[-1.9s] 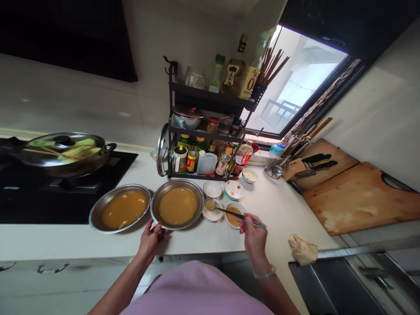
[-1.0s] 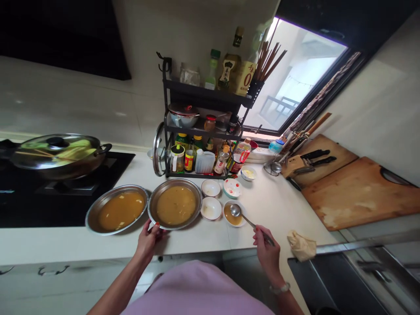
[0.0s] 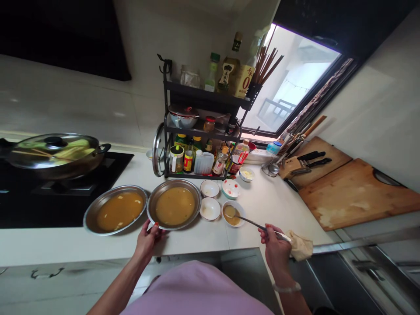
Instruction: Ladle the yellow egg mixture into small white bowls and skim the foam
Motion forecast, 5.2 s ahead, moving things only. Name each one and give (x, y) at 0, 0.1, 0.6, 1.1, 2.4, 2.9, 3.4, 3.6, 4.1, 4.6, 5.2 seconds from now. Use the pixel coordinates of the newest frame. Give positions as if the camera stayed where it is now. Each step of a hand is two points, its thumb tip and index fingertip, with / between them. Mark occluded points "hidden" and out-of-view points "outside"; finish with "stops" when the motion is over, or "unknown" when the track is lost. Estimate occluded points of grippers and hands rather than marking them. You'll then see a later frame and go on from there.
long-handled steel ladle: (249, 221) (247, 219) (212, 207) (231, 211) (250, 221) (214, 208) (201, 214) (224, 214) (244, 228) (252, 231) (234, 222)
right hand: (266, 224)/(267, 225) (262, 221)/(262, 222) (227, 209)/(225, 209) (242, 223)/(238, 219) (266, 224)/(266, 226) (230, 208)/(231, 210) (210, 225)/(205, 224) (236, 223)/(235, 221) (254, 234)/(254, 234) (266, 234)/(266, 237) (250, 226)/(250, 228)

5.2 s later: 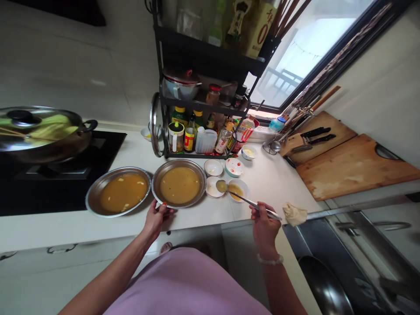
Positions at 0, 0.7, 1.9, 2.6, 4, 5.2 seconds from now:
long-handled steel ladle: (243, 199) (238, 193) (256, 202) (214, 191) (254, 201) (250, 199)
right hand: (260, 202)/(260, 203) (247, 205)/(245, 201) (271, 206)/(271, 208) (224, 209)/(219, 205) (270, 205)/(270, 207) (257, 204)/(256, 204)

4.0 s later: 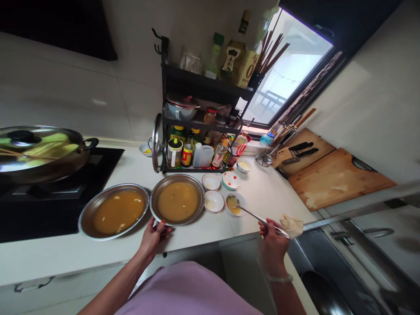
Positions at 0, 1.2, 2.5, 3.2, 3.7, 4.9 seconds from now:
long-handled steel ladle: (253, 214) (249, 213) (240, 208) (246, 208) (248, 216) (211, 205)
right hand: (268, 218)/(268, 220) (255, 217)/(255, 217) (254, 210)/(254, 211) (257, 215)/(255, 213) (259, 218)/(258, 220) (223, 209)/(221, 208)

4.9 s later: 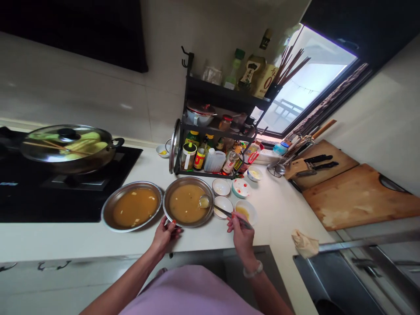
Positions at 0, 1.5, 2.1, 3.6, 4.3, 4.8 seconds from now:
long-handled steel ladle: (222, 210) (268, 228) (223, 211) (276, 233) (278, 224) (244, 208)
white bowl of egg mixture: (245, 213) (245, 213) (245, 213) (258, 220) (256, 218) (250, 220)
left hand: (178, 219)/(172, 215) (177, 221)/(173, 217) (178, 219)/(173, 217) (247, 221)/(236, 210) (246, 220)/(235, 210) (247, 217)/(237, 209)
right hand: (234, 216)/(232, 214) (283, 232)/(283, 234) (238, 215)/(237, 215) (287, 239)/(280, 236) (295, 225)/(288, 224) (256, 204)/(251, 205)

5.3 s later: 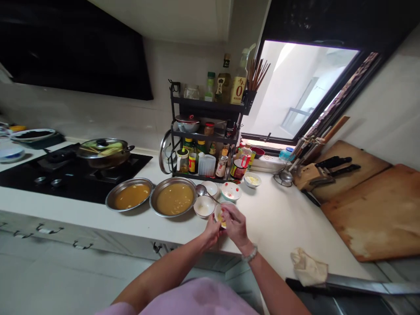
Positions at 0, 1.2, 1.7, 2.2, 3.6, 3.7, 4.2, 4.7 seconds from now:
long-handled steel ladle: (213, 199) (245, 218) (209, 196) (214, 197) (248, 217) (248, 216) (230, 204) (191, 196)
left hand: (226, 219)/(219, 210) (226, 219)/(218, 210) (225, 219)/(219, 210) (225, 221)/(218, 210) (225, 222)/(221, 212) (226, 221)/(221, 211) (215, 225)/(214, 223) (176, 227)/(176, 224)
right hand: (225, 211)/(220, 208) (261, 218)/(259, 220) (221, 194)/(219, 196) (228, 209)/(222, 206) (264, 218)/(263, 219) (264, 217)/(263, 219) (245, 203)/(245, 205) (198, 201)/(193, 200)

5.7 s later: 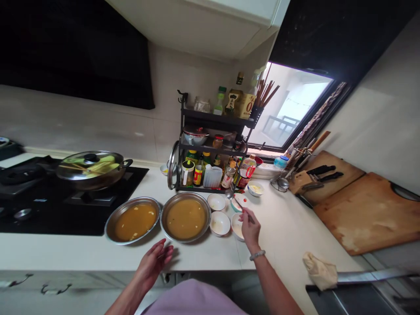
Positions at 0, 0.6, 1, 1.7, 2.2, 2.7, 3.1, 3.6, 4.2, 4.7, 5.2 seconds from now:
long-handled steel ladle: (238, 204) (237, 209) (235, 208) (152, 226) (161, 220) (182, 215) (175, 217) (153, 225) (163, 218) (192, 217) (146, 221)
left hand: (165, 246)/(165, 240) (127, 249)/(130, 246) (117, 242)/(117, 238) (119, 241)/(107, 238) (119, 242)/(108, 238) (122, 241)/(111, 235) (121, 241)/(111, 236) (120, 241)/(110, 237) (121, 240)/(110, 237) (110, 243)/(105, 241) (152, 226)/(156, 230)
right hand: (244, 212)/(242, 209) (240, 211)/(241, 211) (239, 211)/(241, 210) (158, 228)/(156, 228) (171, 215)/(174, 216) (191, 215)/(195, 215) (182, 232)/(177, 226) (161, 220)/(162, 221) (174, 215)/(178, 216) (198, 221)/(200, 219) (159, 234)/(149, 230)

